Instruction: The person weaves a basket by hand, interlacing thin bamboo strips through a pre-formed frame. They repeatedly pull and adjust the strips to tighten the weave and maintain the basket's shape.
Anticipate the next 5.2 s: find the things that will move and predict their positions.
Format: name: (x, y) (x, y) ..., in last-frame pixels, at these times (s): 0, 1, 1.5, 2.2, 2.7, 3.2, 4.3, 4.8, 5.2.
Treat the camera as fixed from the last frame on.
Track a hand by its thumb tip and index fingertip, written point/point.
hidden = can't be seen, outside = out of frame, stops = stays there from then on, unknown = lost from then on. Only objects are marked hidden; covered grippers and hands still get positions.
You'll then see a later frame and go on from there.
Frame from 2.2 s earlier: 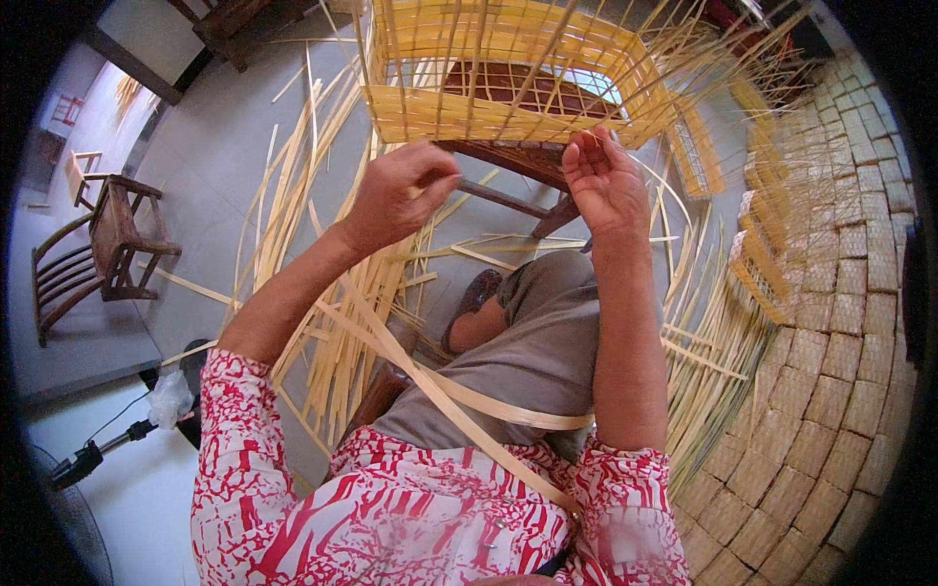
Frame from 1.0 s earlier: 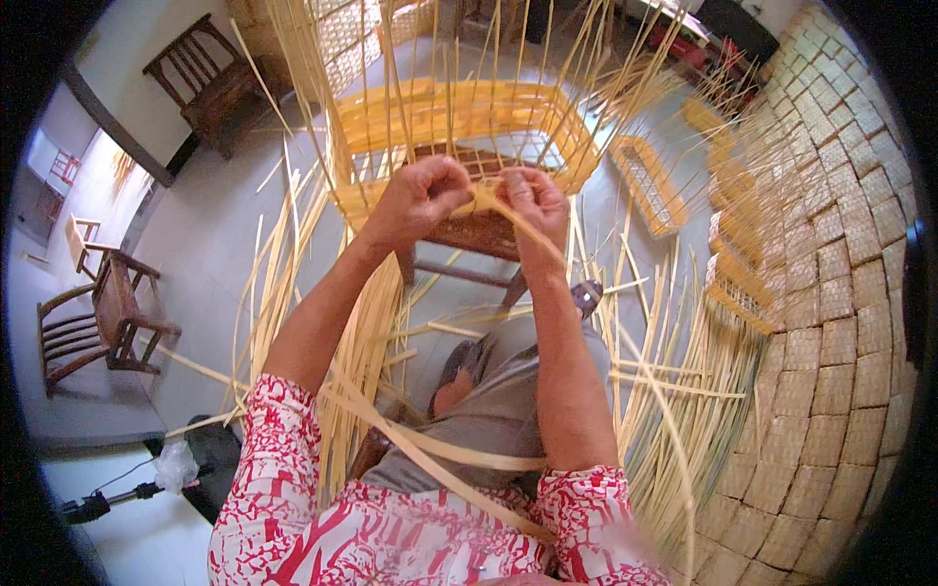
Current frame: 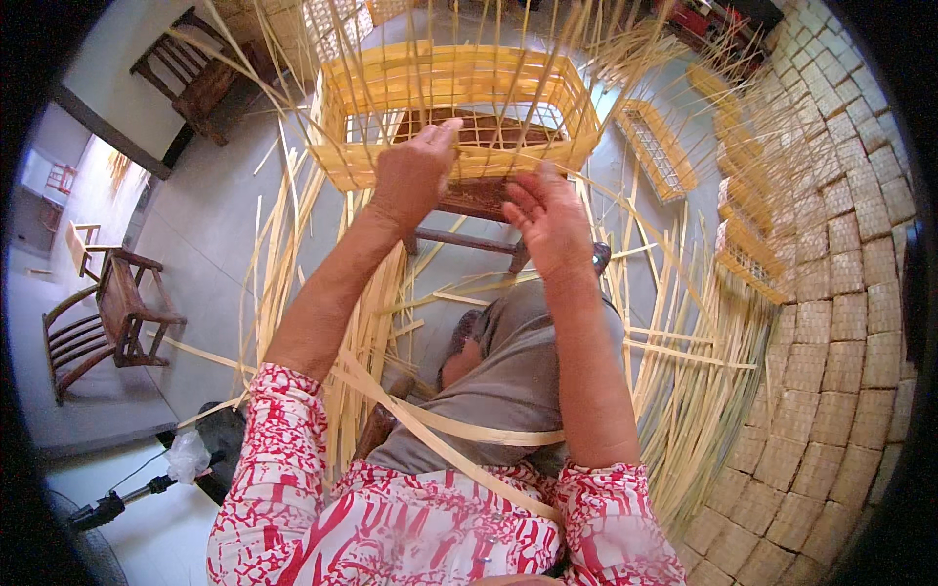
unfinished woven bamboo basket: (454, 114) (430, 122) (424, 122) (415, 124) (414, 118) (398, 122) (390, 110) (392, 111) (405, 122)
thin bamboo weaving strip: (601, 190) (610, 212) (662, 297) (675, 131) (575, 176) (631, 211) (582, 284) (623, 146) (619, 175)
left hand: (449, 154)/(455, 126) (484, 176)/(484, 164) (490, 172)/(483, 162) (496, 143)/(491, 139) (436, 162)/(441, 121) (484, 177)/(487, 163) (496, 160)/(489, 154) (486, 156)/(493, 144) (433, 172)/(441, 149)
right hand: (543, 167)/(534, 163) (567, 200)/(585, 178) (548, 138)/(533, 121) (560, 167)/(549, 159) (579, 176)/(570, 172) (595, 196)/(598, 181) (559, 147)/(542, 151) (520, 155)/(535, 131) (495, 193)/(500, 188)

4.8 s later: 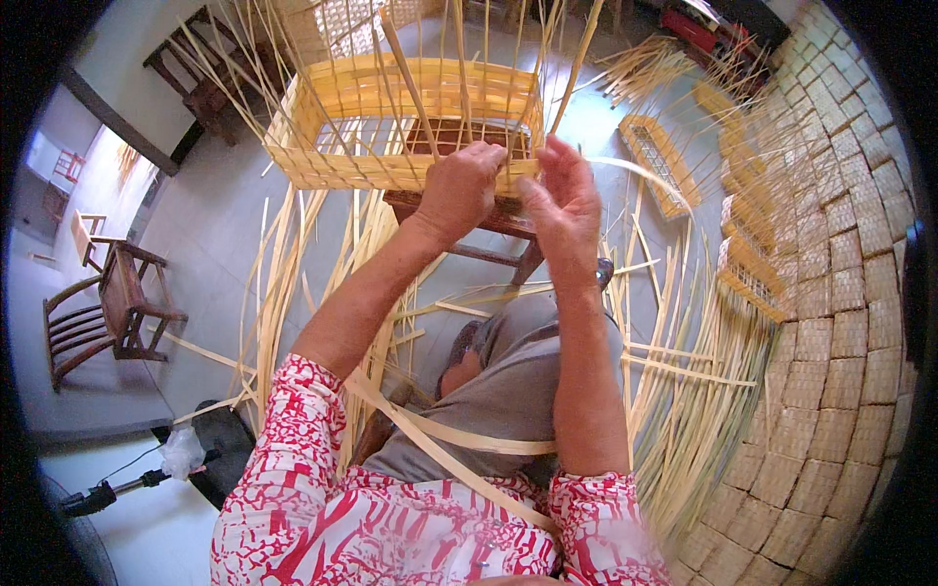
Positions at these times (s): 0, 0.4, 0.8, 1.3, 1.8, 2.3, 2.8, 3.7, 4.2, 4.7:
unfinished woven bamboo basket: (407, 123) (420, 135) (428, 153) (438, 160) (439, 179) (453, 196) (451, 160) (432, 135) (427, 123) (425, 135)
thin bamboo weaving strip: (630, 166) (625, 194) (616, 238) (627, 233) (610, 245) (582, 196) (601, 201) (591, 206) (598, 217) (608, 221)
left hand: (497, 172)/(504, 160) (445, 185)/(454, 163) (466, 201)/(474, 177) (474, 203)/(473, 198) (451, 234)/(452, 235) (442, 252)/(448, 234) (465, 232)/(467, 214) (445, 215)/(437, 212) stops
right hand: (530, 172)/(546, 149) (505, 208)/(509, 204) (489, 207)/(494, 207) (497, 209)/(495, 207) (472, 227)/(494, 224) (462, 239)/(482, 231) (477, 220)/(503, 216) (540, 177)/(532, 179) (454, 210)/(458, 217) (496, 190)/(493, 157)

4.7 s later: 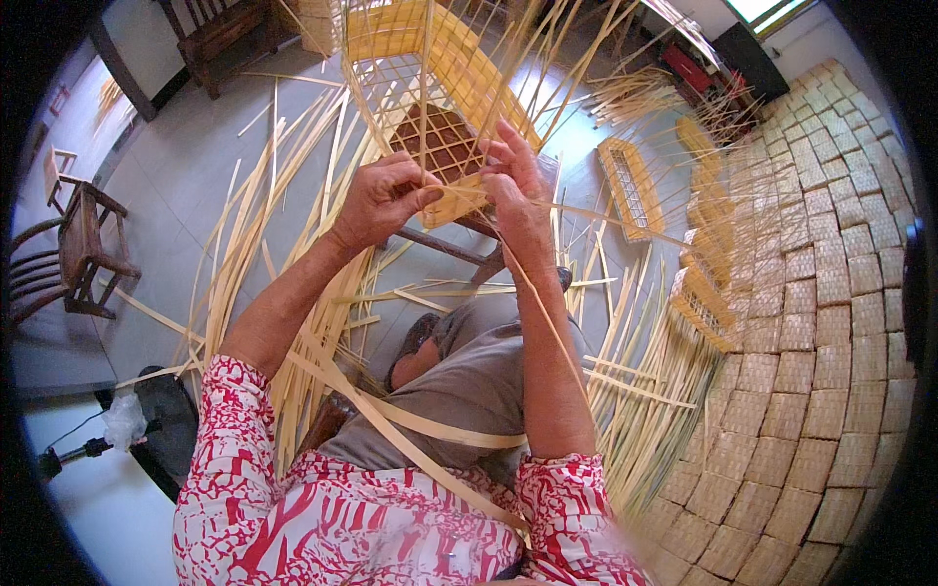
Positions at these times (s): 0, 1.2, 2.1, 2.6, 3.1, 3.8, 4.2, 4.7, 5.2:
unfinished woven bamboo basket: (437, 105) (455, 118) (429, 119) (437, 121) (455, 121) (481, 137) (476, 118) (481, 120) (477, 131)
thin bamboo weaving strip: (594, 215) (641, 200) (571, 191) (574, 216) (578, 224) (589, 236) (596, 242) (578, 231) (580, 225)
left hand: (439, 192)/(432, 187) (447, 199)/(439, 188) (366, 173)/(357, 170) (371, 169)/(372, 128) (406, 135)/(385, 107) (428, 168)/(422, 144) (502, 181)/(494, 173) (485, 177)/(479, 167) (470, 192)/(467, 188)
right hand: (495, 169)/(497, 139) (603, 153)/(590, 164) (515, 180)/(513, 172) (526, 196)/(522, 188) (539, 206)/(534, 196) (530, 209)/(524, 199) (505, 203)/(501, 191) (495, 200)/(492, 188) (492, 200)/(485, 191)

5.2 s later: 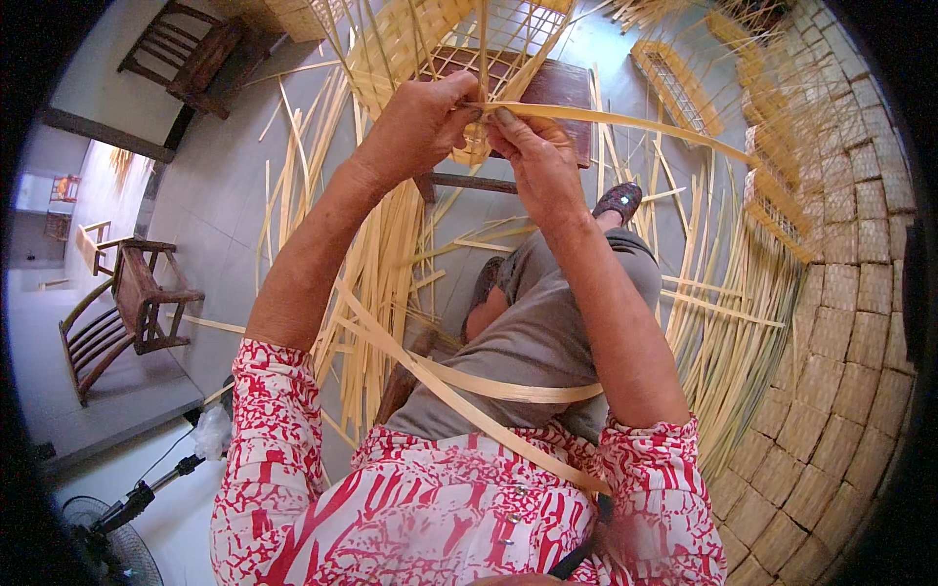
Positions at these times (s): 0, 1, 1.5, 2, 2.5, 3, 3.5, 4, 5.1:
unfinished woven bamboo basket: (462, 44) (432, 88) (438, 112) (431, 104) (440, 47) (423, 47) (427, 56) (443, 38) (436, 54)
thin bamboo weaving strip: (616, 119) (610, 135) (581, 100) (517, 102) (464, 108) (571, 196) (589, 124) (586, 102) (459, 83)
left hand: (476, 109)/(471, 107) (439, 138)/(440, 138) (429, 142)/(431, 127) (443, 149)/(444, 125) (425, 134)/(411, 138) (431, 146)/(417, 142) (433, 141)/(421, 135) (428, 134)/(418, 134) (405, 103)/(396, 108)
right hand: (505, 113)/(495, 106) (465, 131)/(499, 126) (459, 124)/(480, 113) (463, 131)/(492, 119) (491, 115)/(485, 106) (467, 101)/(447, 84) (475, 87)/(465, 92) (511, 74)/(503, 82) (494, 96)/(487, 81)

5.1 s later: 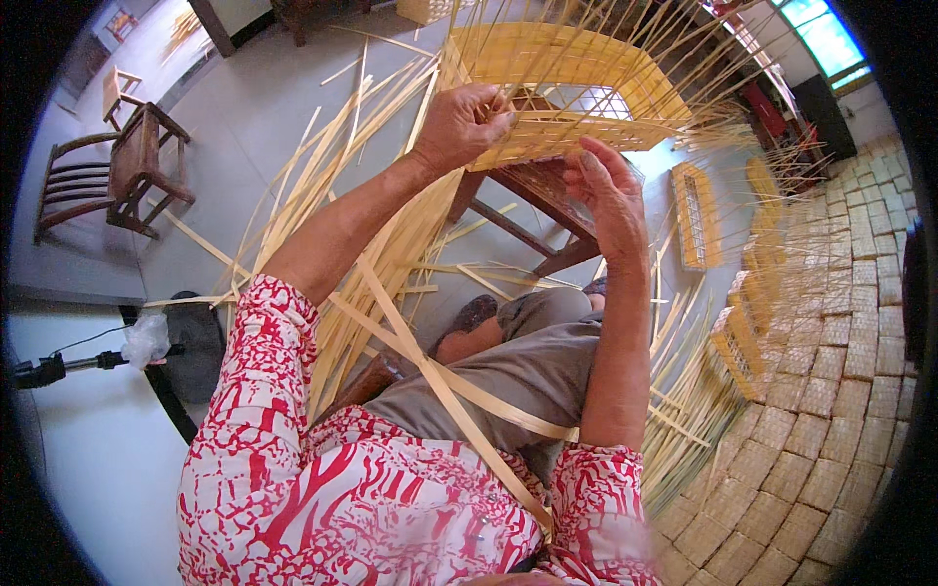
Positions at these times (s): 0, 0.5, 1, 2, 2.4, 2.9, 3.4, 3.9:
unfinished woven bamboo basket: (560, 95) (565, 107) (557, 126) (566, 108) (570, 110) (568, 110) (568, 108) (559, 116)
thin bamboo weaving strip: (564, 129) (573, 138) (597, 186) (595, 217) (591, 230) (613, 151) (595, 145) (583, 163)
left hand: (510, 119)/(499, 118) (465, 121)/(457, 119) (417, 152)/(428, 125) (541, 166)/(544, 161) (551, 162)/(549, 155) (559, 138)/(567, 130) (557, 134)/(558, 115) (537, 134)/(532, 122)
right hand: (592, 155)/(583, 139) (606, 156)/(595, 158) (604, 176)/(592, 171) (577, 150)/(577, 121) (593, 128)/(588, 135) (629, 169)/(609, 160) (614, 169)/(604, 159) (623, 183)/(611, 182)

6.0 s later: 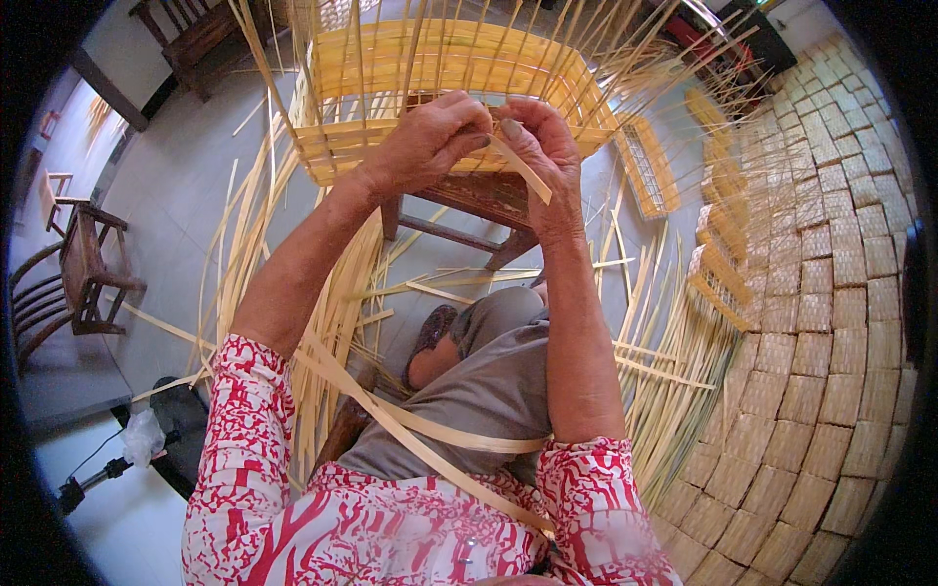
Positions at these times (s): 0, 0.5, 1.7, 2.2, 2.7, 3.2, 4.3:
unfinished woven bamboo basket: (451, 95) (470, 93) (470, 109) (469, 104) (463, 113) (482, 120) (437, 199)
thin bamboo weaving strip: (520, 168) (539, 120) (528, 122) (520, 121) hidden hidden hidden
long flat bamboo strip: (410, 442) (410, 442) (410, 442) (410, 442) (410, 442) (410, 442) (426, 371)
left hand: (484, 140)/(480, 129) (498, 117)/(496, 112) (483, 114)/(491, 103) (483, 114)/(493, 93) (338, 163)/(303, 137) (356, 73)/(340, 54) (364, 361)/(360, 335)
right hand: (516, 120)/(515, 104) (520, 137)/(525, 132) (566, 120)/(567, 112) (551, 137)/(558, 119) (558, 151)/(558, 159) (584, 148)/(577, 157) (450, 324)/(430, 309)

